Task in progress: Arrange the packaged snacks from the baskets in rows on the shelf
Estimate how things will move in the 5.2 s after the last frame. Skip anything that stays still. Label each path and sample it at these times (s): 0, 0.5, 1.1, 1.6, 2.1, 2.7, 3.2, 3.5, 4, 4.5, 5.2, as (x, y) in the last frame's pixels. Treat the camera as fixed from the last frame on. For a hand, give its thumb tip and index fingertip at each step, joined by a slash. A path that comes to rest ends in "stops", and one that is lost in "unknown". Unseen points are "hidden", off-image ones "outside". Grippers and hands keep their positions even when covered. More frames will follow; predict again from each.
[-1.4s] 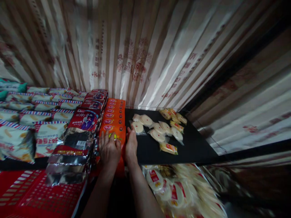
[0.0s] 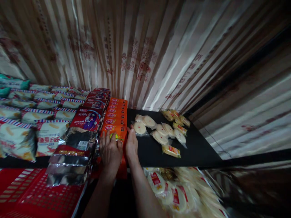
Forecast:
stack of orange snack packets: (115, 129) (116, 129) (115, 129) (115, 128) (115, 126) (115, 125) (116, 127) (117, 128) (115, 133) (114, 136) (115, 129)
left hand: (117, 140)/(115, 133) (117, 140)/(115, 133) (117, 140)/(115, 133) (114, 139)/(112, 131) (115, 137)/(111, 130) (116, 138)/(113, 131) (116, 138)/(112, 132) (117, 139)/(116, 132) (117, 152)/(119, 143) (119, 172)/(123, 161) (118, 144)/(120, 138)
right hand: (134, 129)/(131, 125) (132, 129)/(130, 125) (128, 130)/(128, 126) (122, 135)/(115, 131) (114, 139)/(110, 135) (113, 138)/(109, 134) (116, 138)/(112, 134) (124, 135)/(120, 131) (134, 137)/(133, 132) (136, 145)/(132, 138) (136, 130)/(131, 125)

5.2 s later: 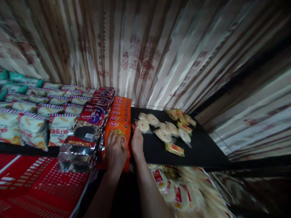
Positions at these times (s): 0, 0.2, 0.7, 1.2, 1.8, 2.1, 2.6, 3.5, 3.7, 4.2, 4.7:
left hand: (122, 139)/(123, 134) (122, 138)/(122, 131) (123, 139)/(119, 131) (122, 139)/(119, 132) (123, 140)/(119, 131) (123, 139)/(119, 131) (122, 139)/(120, 131) (120, 138)/(119, 132) (119, 139)/(118, 132) (119, 145)/(116, 137) (120, 147)/(116, 138)
right hand: (139, 126)/(135, 122) (138, 125)/(133, 122) (136, 125)/(133, 122) (137, 126)/(133, 122) (137, 127)/(132, 123) (136, 127)/(130, 125) (136, 127)/(130, 124) (125, 132)/(121, 128) stops

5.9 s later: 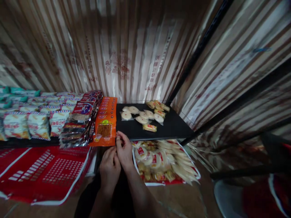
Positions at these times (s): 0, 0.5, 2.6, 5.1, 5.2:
red basket of rice crackers: (163, 161) (163, 161) (162, 164) (150, 166) (150, 166)
left hand: (114, 155)/(117, 148) (131, 178)/(132, 170) unknown
right hand: (119, 138)/(117, 133) (154, 162)/(150, 154) (168, 151)/(166, 143) (151, 151)/(149, 149) (151, 151)/(149, 149)

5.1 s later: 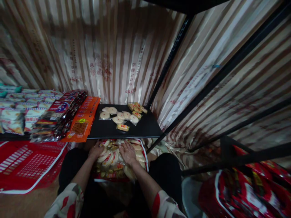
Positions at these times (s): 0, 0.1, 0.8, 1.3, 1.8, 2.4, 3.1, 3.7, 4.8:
bunch of round white rice cracker packets: hidden hidden hidden hidden (113, 155) (112, 155) (114, 152) (113, 147) (120, 146)
right hand: (120, 147)/(121, 145) (121, 147)/(121, 145) (121, 146)/(121, 144) (121, 146)/(122, 143) (119, 143)/(119, 144) (113, 144)/(112, 148) (130, 143)/(127, 144) (119, 139)/(116, 137) (125, 145)/(126, 142)

